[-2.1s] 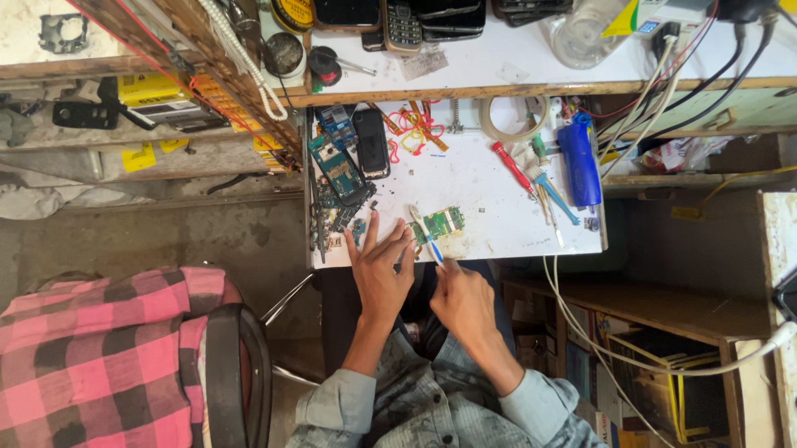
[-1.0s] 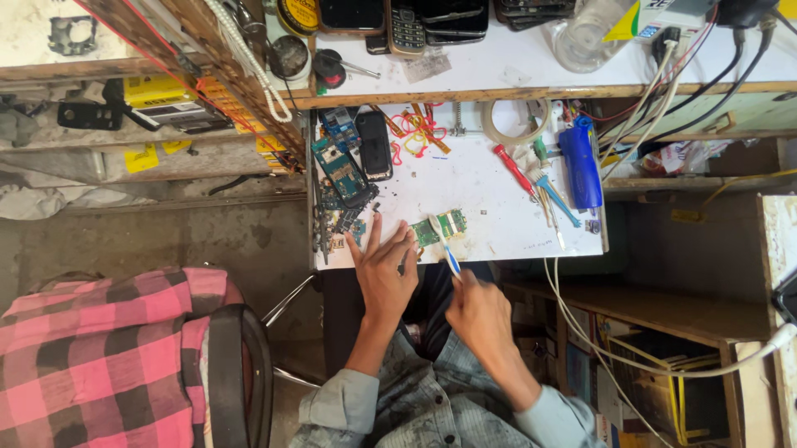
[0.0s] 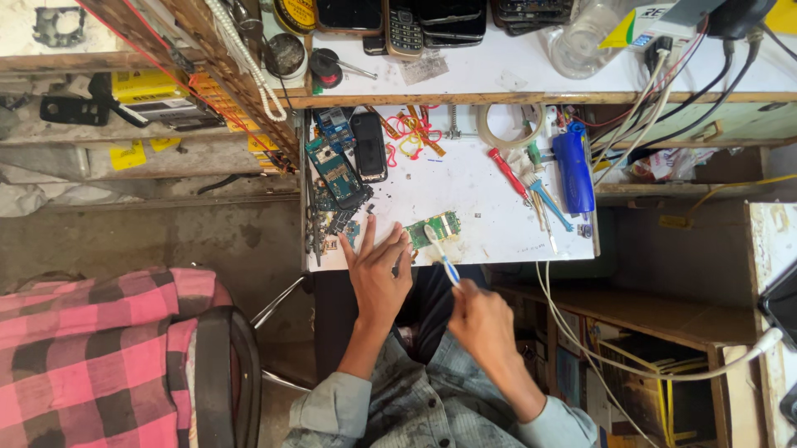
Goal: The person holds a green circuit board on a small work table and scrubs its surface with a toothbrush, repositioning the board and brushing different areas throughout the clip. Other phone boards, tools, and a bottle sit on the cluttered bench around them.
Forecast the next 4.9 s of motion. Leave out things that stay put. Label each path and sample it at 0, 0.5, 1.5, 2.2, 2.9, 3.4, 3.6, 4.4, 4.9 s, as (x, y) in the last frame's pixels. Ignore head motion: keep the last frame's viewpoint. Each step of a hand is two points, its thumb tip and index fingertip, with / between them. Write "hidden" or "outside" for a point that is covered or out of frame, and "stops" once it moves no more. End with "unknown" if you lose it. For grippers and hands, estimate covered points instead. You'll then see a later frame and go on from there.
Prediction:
blue and white toothbrush: (455, 277) (471, 277) (471, 272) (461, 271) (475, 268) (477, 266) (474, 261) (482, 263) (503, 277)
right hand: (456, 289)/(460, 291) (468, 293)/(473, 299) (463, 289)/(464, 295) (459, 288)/(461, 294) (476, 275)/(477, 281) (478, 277)/(482, 282) (473, 270)/(478, 274) (483, 277)/(488, 280) (502, 286)/(497, 294)

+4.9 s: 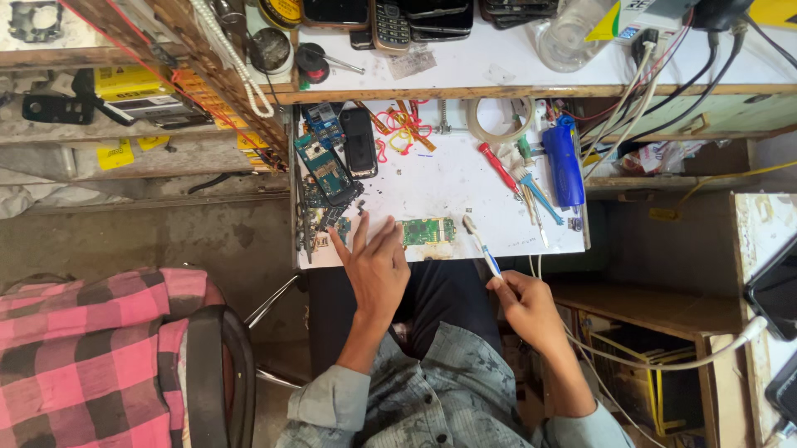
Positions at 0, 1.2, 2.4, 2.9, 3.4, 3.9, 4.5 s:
blue and white toothbrush: (496, 271) (478, 273) (466, 274) (459, 277) (458, 274) (460, 270) (452, 259)
left hand: (398, 242)/(400, 227) (436, 243)/(431, 215) (431, 242)/(427, 227) (429, 243)/(426, 230) stops
right hand: (494, 280)/(489, 289) (480, 285)/(465, 291) (466, 288)/(472, 298) (460, 291)/(465, 301) (459, 287)/(465, 295) (462, 284)/(468, 292) (454, 271)/(460, 276)

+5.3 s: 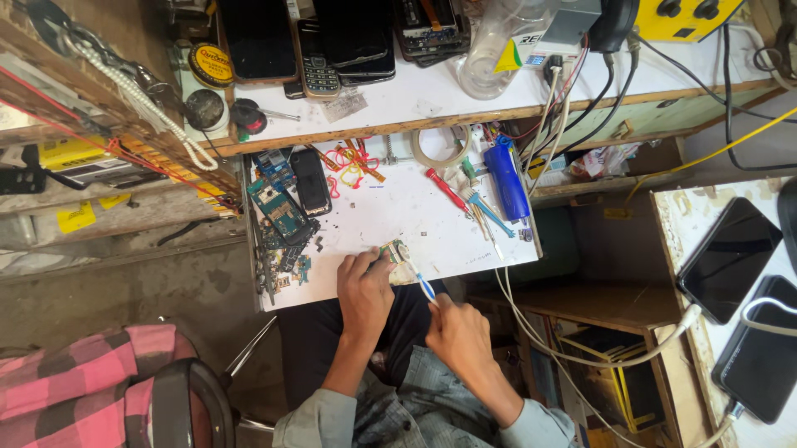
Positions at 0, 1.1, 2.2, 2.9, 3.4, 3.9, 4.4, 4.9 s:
right hand: (432, 305)/(439, 309) (435, 309)/(440, 313) (441, 310)/(446, 314) (438, 297)/(444, 301) (443, 310)/(449, 312) (445, 318)/(451, 322) (428, 298)/(435, 304) (431, 295)/(439, 300)

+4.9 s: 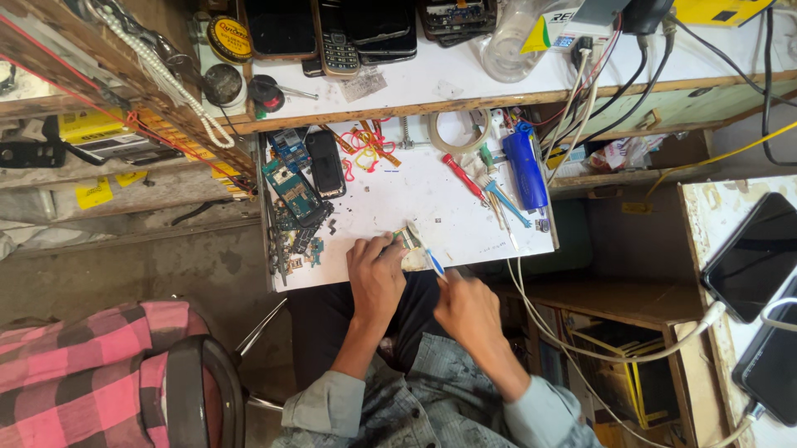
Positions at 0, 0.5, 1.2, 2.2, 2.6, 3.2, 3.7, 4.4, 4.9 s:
blue and white toothbrush: (441, 273) (437, 278) (426, 265) (439, 306) (428, 298) (431, 290) (427, 302) (411, 290) (379, 315)
left hand: (401, 251)/(401, 238) (401, 251)/(400, 240) (388, 256)/(389, 246) (382, 269)/(381, 258) (382, 266)/(381, 255) (384, 265)/(380, 263) (386, 271)/(381, 265) (377, 281)/(371, 286) (373, 303)/(387, 318)
right hand: (442, 284)/(450, 289) (442, 292)/(448, 296) (428, 275)/(435, 279) (445, 322)/(452, 326) (433, 314)/(438, 316) (436, 302)/(444, 306) (433, 317)/(439, 321) (411, 302)/(421, 313) (409, 279)/(405, 254)

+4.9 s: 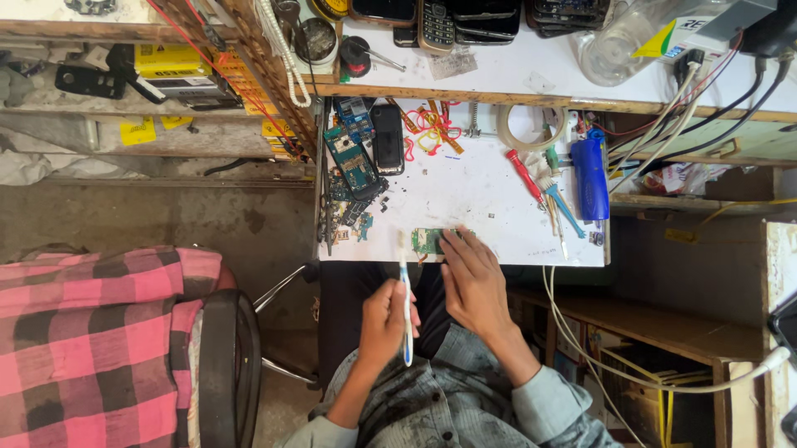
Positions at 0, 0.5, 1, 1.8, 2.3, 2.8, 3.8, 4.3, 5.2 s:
blue and white toothbrush: (406, 299) (409, 300) (408, 295) (405, 292) (406, 278) (405, 287) (400, 278) (402, 274) (387, 294)
left hand: (402, 286)/(413, 302) (409, 289)/(415, 307) (410, 280)/(410, 299) (405, 278)/(406, 301) (405, 273)/(405, 288) (408, 269)/(406, 283) (400, 266)/(399, 276) (403, 262)/(402, 280) (385, 282)/(396, 293)
right hand: (444, 268)/(444, 243) (437, 274)/(435, 234) (432, 275)/(436, 233) (438, 283)/(435, 232) (439, 280)/(436, 229) (440, 282)/(436, 229) (440, 280)/(437, 228) (442, 278)/(438, 227) (446, 272)/(445, 237)

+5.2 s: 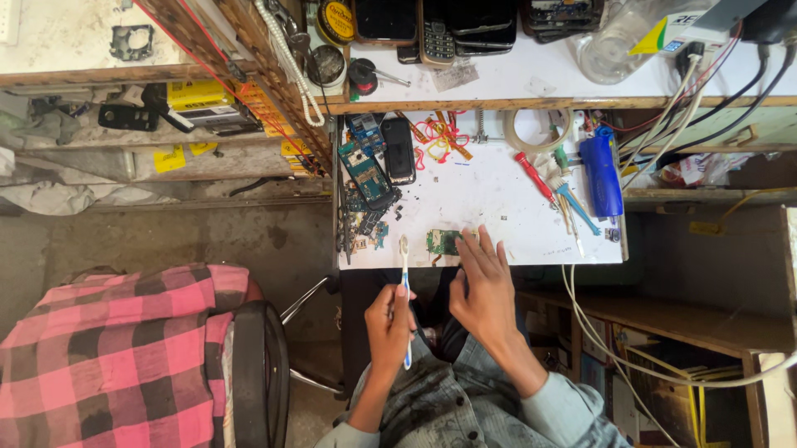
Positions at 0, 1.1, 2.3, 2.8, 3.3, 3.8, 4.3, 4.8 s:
blue and white toothbrush: (406, 301) (518, 289) (502, 284) (477, 278) (492, 271) (481, 276) (475, 286) (474, 283)
left hand: (403, 289)/(415, 300) (431, 273)/(437, 265) (443, 262)/(450, 245) (448, 260)/(449, 249) (450, 256)/(450, 249) (451, 255)/(451, 250) (449, 254)/(446, 250) (447, 254)/(444, 249)
right hand: (462, 277)/(460, 242) (492, 291)/(495, 304) (504, 299)/(506, 269) (485, 306)/(481, 268) (489, 297)/(479, 270) (488, 287)/(484, 267) (485, 295)/(478, 268) (486, 305)/(477, 268)

